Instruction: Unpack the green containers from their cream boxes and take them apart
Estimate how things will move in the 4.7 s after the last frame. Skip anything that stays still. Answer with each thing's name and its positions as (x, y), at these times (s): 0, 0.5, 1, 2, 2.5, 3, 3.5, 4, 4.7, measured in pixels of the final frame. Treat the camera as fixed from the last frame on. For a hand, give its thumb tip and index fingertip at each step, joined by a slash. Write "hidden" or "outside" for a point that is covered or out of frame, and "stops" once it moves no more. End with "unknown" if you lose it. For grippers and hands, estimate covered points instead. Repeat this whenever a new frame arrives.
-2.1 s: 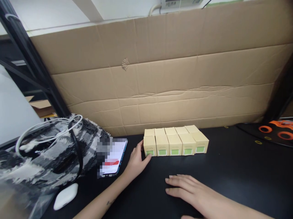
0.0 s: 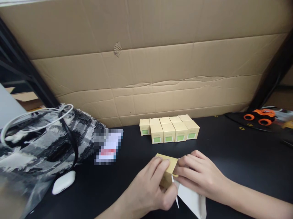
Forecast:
cream box with green label: (168, 170) (162, 168) (147, 148) (172, 143) (170, 143) (164, 156) (209, 110) (202, 124) (204, 125)
cream box with green label: (157, 134) (157, 134) (157, 134) hidden hidden hidden (156, 133) (156, 135) (167, 144)
green lidded container with yellow loop: hidden (172, 175) (178, 174) stops
left hand: (162, 175)/(168, 184) (157, 170)/(163, 180) (148, 153)/(135, 140) (167, 139)/(168, 136) (162, 136)/(162, 134) (166, 138)/(157, 130) (166, 127)/(158, 119) (157, 139)/(157, 128) (169, 155)/(175, 137)
right hand: (177, 173)/(175, 173) (183, 177)/(181, 181) (182, 164)/(184, 168) (182, 157)/(177, 147) (190, 163)/(181, 162) (185, 166)/(173, 159) (219, 118)/(205, 112) (224, 136)/(202, 124) (175, 153)/(170, 139)

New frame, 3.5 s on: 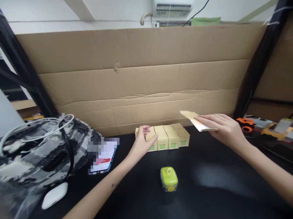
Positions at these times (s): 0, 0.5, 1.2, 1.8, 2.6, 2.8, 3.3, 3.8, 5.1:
cream box with green label: (195, 120) (192, 132) (189, 132) stops
cream box with green label: (152, 141) (151, 144) (161, 152) (160, 150) (162, 148) (158, 146) (153, 139) (163, 145) (193, 125)
green lidded container with yellow loop: hidden hidden hidden hidden (169, 148) (167, 149) (185, 166) (185, 169) (185, 169)
left hand: (159, 135)/(153, 128) (153, 147)/(152, 137) (163, 162)/(167, 144) (159, 155)/(161, 144) (161, 152)/(166, 156) (156, 148)/(161, 148) (155, 137)/(147, 134) (161, 140)/(164, 139) (151, 133)/(152, 135)
right hand: (205, 126)/(193, 122) (213, 143)/(193, 132) (168, 160)/(163, 146) (172, 157)/(167, 155) (175, 153)/(173, 155) (177, 153)/(176, 155) (185, 159)/(185, 158) (175, 152)/(168, 148) (199, 126)/(194, 124)

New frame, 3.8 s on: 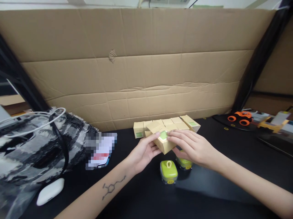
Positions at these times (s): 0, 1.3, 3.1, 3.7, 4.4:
cream box with green label: (163, 138) (192, 118) (194, 122) (206, 127) (206, 127)
cream box with green label: (139, 130) (139, 130) hidden (146, 149) (138, 148)
left hand: (160, 133)/(163, 133) (150, 127)/(151, 129) unknown
right hand: (175, 145)/(167, 141) (198, 119)/(193, 118) (191, 129)/(189, 126) (158, 157)/(148, 137) (159, 154)/(153, 154)

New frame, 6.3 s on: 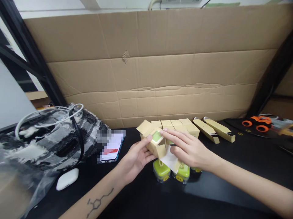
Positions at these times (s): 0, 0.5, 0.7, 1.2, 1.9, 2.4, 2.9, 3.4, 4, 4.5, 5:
cream box with green label: (155, 141) (150, 151) (160, 149) (228, 122) (237, 130) stops
cream box with green label: (156, 124) (156, 124) (156, 124) (156, 124) (156, 124) (156, 124) (156, 124) (153, 126) (170, 166) (169, 162) (165, 162)
green lidded container with yellow loop: (181, 173) (181, 173) (181, 173) (181, 173) (181, 173) (168, 167) (144, 151) (146, 149) stops
green lidded container with yellow loop: (196, 168) (196, 168) (196, 168) (196, 168) (196, 168) (184, 167) (156, 149) (158, 148) stops
green lidded container with yellow loop: (162, 171) (162, 171) (162, 171) (162, 171) (162, 168) (159, 166) (136, 150) stops
green lidded container with yellow loop: hidden hidden hidden hidden hidden hidden hidden hidden hidden (169, 160) (181, 153)
left hand: (151, 137)/(156, 137) (151, 138)/(138, 134) (144, 131)/(147, 133) (142, 136)/(144, 135) (169, 183)/(168, 157) (177, 185)/(173, 158) (148, 165)/(148, 147) (148, 144)/(146, 134) (175, 183)/(172, 150) (165, 169)/(168, 169) (164, 169)/(168, 159)
right hand: (171, 148)/(172, 152) (165, 161)/(153, 157) (177, 150)/(163, 145) (234, 121)/(227, 121) (208, 171)/(192, 142) (180, 175)/(174, 163) (151, 159)/(150, 144) (152, 125)/(150, 119) (177, 174)/(174, 154) (186, 177)/(174, 173) (190, 148)/(188, 151)

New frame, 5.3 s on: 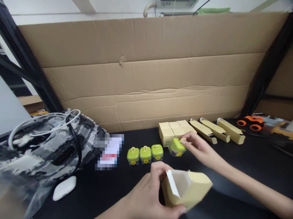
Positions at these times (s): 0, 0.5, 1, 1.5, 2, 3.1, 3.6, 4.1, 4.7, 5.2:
cream box with green label: (182, 190) (193, 204) (172, 170) (164, 161) (165, 175) (211, 122) (214, 123) stops
cream box with green label: (190, 131) (190, 131) (190, 131) (190, 131) (190, 131) (190, 131) (192, 137) (183, 177) (177, 170) (173, 168)
green lidded container with yellow loop: (177, 147) (169, 150) (170, 149) stops
left hand: (183, 216)/(169, 174) outside/(176, 182) (172, 175)/(155, 158) (162, 158)/(157, 149) (165, 156)/(151, 150) (175, 193)/(171, 167) (175, 198)/(180, 183) (184, 200)/(179, 166) (167, 183)/(174, 156) (160, 180)/(171, 160)
right hand: (182, 141)/(182, 143) (172, 145)/(171, 146) (193, 164)/(184, 147) (190, 182)/(177, 180) (190, 203)/(177, 199) (222, 132)/(211, 122) (194, 138)/(190, 133) (187, 192)/(176, 168) (191, 197)/(189, 175) (189, 192)/(184, 195)

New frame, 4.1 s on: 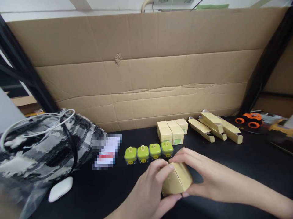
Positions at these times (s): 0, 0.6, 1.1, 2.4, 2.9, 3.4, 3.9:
cream box with green label: (177, 178) (171, 172) (167, 170) (165, 160) (167, 161) (177, 199) (180, 201)
green lidded container with yellow loop: hidden hidden hidden (177, 174) (182, 176) (195, 155) (189, 157)
left hand: (180, 200)/(175, 166) (164, 182)/(170, 156) (157, 180)/(168, 160) (159, 170)/(162, 179) (160, 171)/(168, 172) (167, 216)/(173, 177) outside/(178, 182)
right hand: (184, 192)/(172, 167) (187, 197)/(185, 175) (185, 192)/(179, 195) (188, 177)/(186, 177) (192, 175)/(182, 174) (198, 144)/(199, 147) (190, 154)/(185, 148)

